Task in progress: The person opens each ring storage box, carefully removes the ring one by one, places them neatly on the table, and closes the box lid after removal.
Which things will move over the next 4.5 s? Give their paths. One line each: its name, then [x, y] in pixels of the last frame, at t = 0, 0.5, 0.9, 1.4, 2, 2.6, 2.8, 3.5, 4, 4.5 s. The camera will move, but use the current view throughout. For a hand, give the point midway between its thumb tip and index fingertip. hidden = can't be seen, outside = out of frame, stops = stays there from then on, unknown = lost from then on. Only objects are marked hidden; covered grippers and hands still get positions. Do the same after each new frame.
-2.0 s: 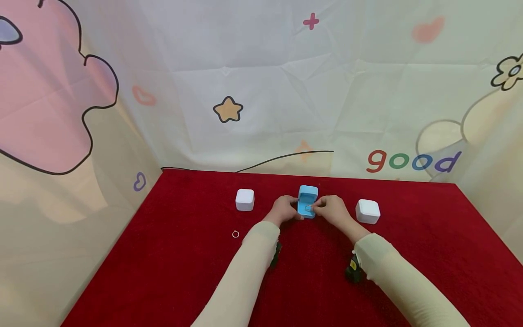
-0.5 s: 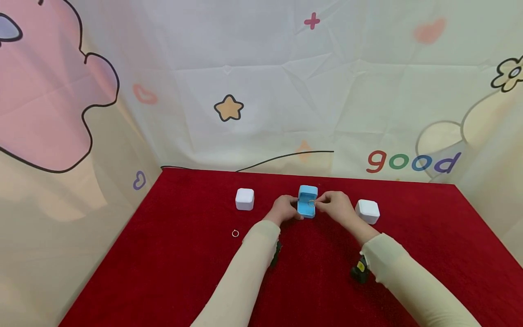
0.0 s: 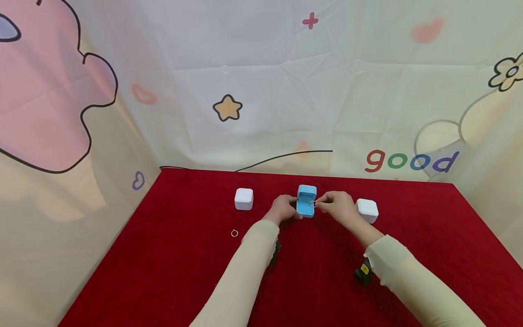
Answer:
thin gold ring: [312, 203] [314, 206] [314, 210] [312, 217] [309, 223] [308, 228] [307, 229] [304, 234] [303, 238] [303, 238]
right hand: [315, 201] [316, 204] [316, 207] [314, 214] [312, 220] [310, 224] [309, 225] [307, 230] stops

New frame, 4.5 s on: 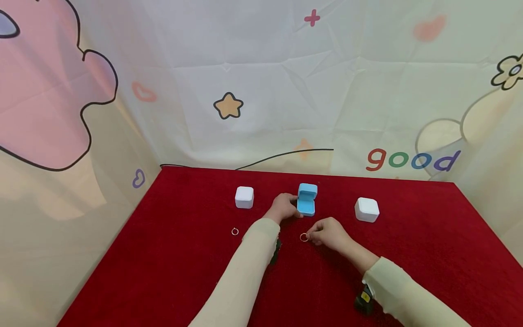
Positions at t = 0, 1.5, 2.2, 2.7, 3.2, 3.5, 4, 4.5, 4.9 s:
right hand: [307, 233] [307, 232] [307, 232] [306, 232] [306, 230] [307, 230] [309, 224] [313, 215] [315, 205]

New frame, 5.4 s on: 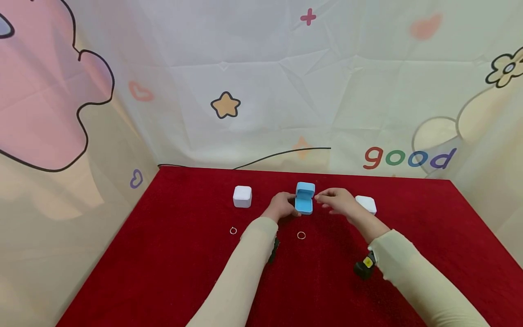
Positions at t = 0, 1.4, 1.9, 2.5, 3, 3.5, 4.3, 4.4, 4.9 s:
right hand: [315, 195] [314, 184] [311, 183] [311, 183] [310, 186] [309, 187] [309, 189] stops

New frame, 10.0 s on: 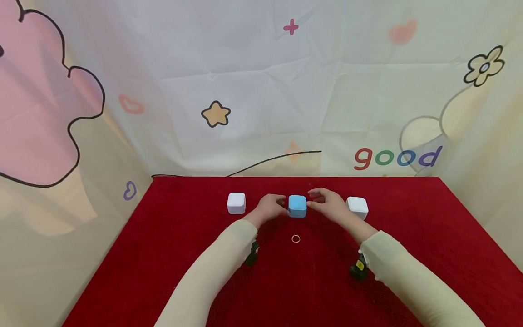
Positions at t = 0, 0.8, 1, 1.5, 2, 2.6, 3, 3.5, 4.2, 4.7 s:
left hand: [289, 202] [289, 195] [291, 195] [297, 197] [312, 200] [332, 204] [339, 206] [343, 208] [347, 211] [348, 211]
right hand: [308, 195] [323, 191] [326, 189] [336, 189] [346, 190] [358, 193] [365, 194] [365, 197] [360, 202] [357, 202]

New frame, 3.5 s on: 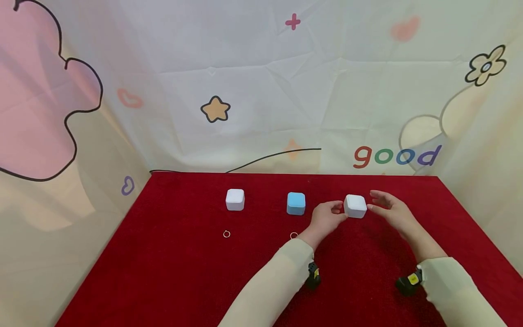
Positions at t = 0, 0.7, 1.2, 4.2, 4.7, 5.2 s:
right hand: [364, 195] [359, 200] [356, 200] stops

